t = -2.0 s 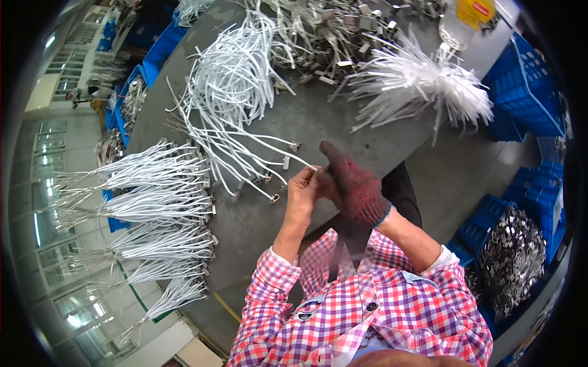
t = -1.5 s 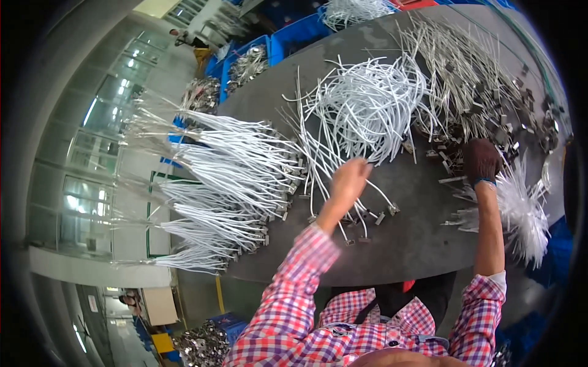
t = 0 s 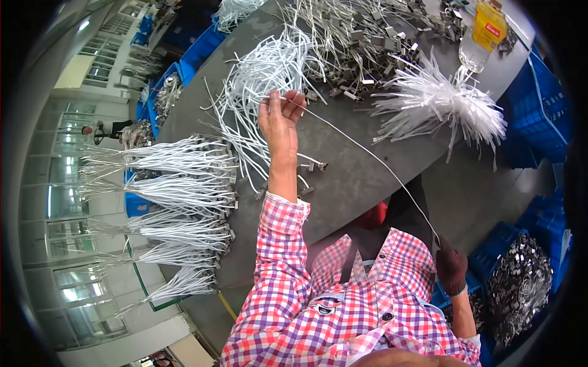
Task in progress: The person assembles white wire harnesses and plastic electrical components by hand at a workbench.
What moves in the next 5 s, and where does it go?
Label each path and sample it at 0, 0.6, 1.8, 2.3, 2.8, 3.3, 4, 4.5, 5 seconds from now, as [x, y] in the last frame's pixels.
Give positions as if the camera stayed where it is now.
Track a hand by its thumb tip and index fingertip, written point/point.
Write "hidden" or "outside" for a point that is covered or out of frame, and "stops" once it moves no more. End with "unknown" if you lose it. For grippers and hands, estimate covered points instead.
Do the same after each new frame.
white insulating sleeve: [265, 98] [349, 149] [282, 143] stops
thin wire with metal terminal: [379, 161] [408, 206] hidden hidden hidden hidden hidden hidden hidden
white insulating sleeve: hidden hidden hidden hidden [276, 102] [381, 120] [290, 85] [351, 143] [338, 161]
thin wire with metal terminal: hidden hidden hidden hidden [375, 105] [410, 173] [393, 169] [397, 205] [390, 231]
left hand: [274, 93]/[279, 93] [395, 188]/[398, 187] [284, 131]/[280, 125] [301, 116]/[301, 114] [280, 130]/[280, 128] [401, 145]/[403, 143] [316, 91]/[319, 89] [389, 188]/[389, 187] [373, 206]/[374, 206]
right hand: [442, 255]/[438, 239] [416, 222]/[419, 194] [426, 16]/[432, 8] [401, 17]/[396, 8] [415, 68]/[418, 66] [417, 209]/[415, 194] [445, 271]/[445, 264] [427, 264]/[428, 257] [404, 239]/[401, 227]

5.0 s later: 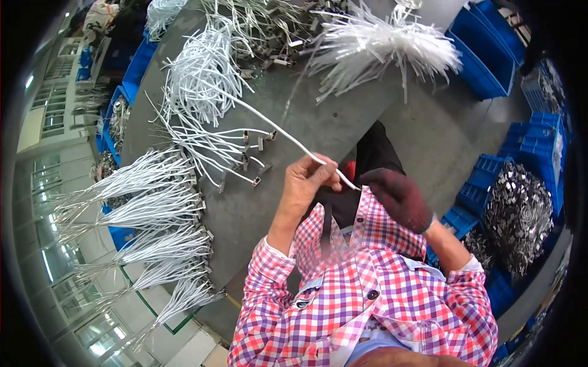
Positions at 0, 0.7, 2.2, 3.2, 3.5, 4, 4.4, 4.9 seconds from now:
white insulating sleeve: [280, 130] [218, 135] hidden hidden hidden hidden hidden hidden
white insulating sleeve: hidden hidden [207, 77] [216, 134] [216, 134] [216, 134] [216, 134] hidden
white insulating sleeve: hidden hidden hidden hidden hidden [233, 73] [240, 75] [246, 84]
thin wire with metal terminal: hidden hidden hidden hidden hidden hidden [374, 55] [335, 132]
left hand: [330, 166]/[332, 166] [223, 149]/[213, 145] [232, 76]/[239, 78] [245, 164]/[232, 157] [238, 99]/[232, 96] [242, 95]/[237, 95] [251, 94]/[251, 97] [282, 92]/[288, 87]
right hand: [375, 193]/[367, 181] [308, 14]/outside [435, 216]/[430, 203] [303, 73]/[295, 51] [306, 9]/[308, 2] outside [406, 88]/[404, 79] [427, 213]/[423, 205]

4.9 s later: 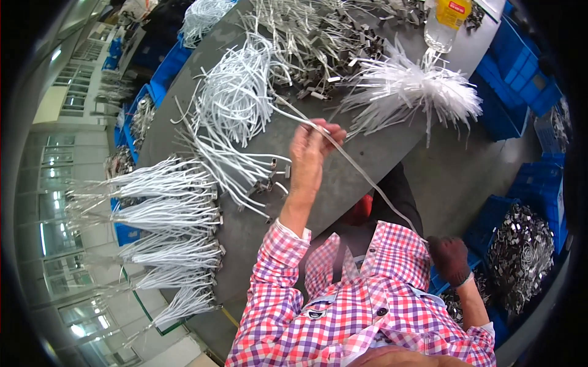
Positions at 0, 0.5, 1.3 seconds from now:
white insulating sleeve: [285, 114] [229, 110] [291, 182]
thin wire with metal terminal: [358, 168] [362, 172] [363, 211]
left hand: [318, 127]/[324, 123] [260, 108]/[267, 106] [337, 193]/[349, 196]
right hand: [434, 252]/[432, 244] [444, 252]/[441, 245] [384, 222]/[375, 204]

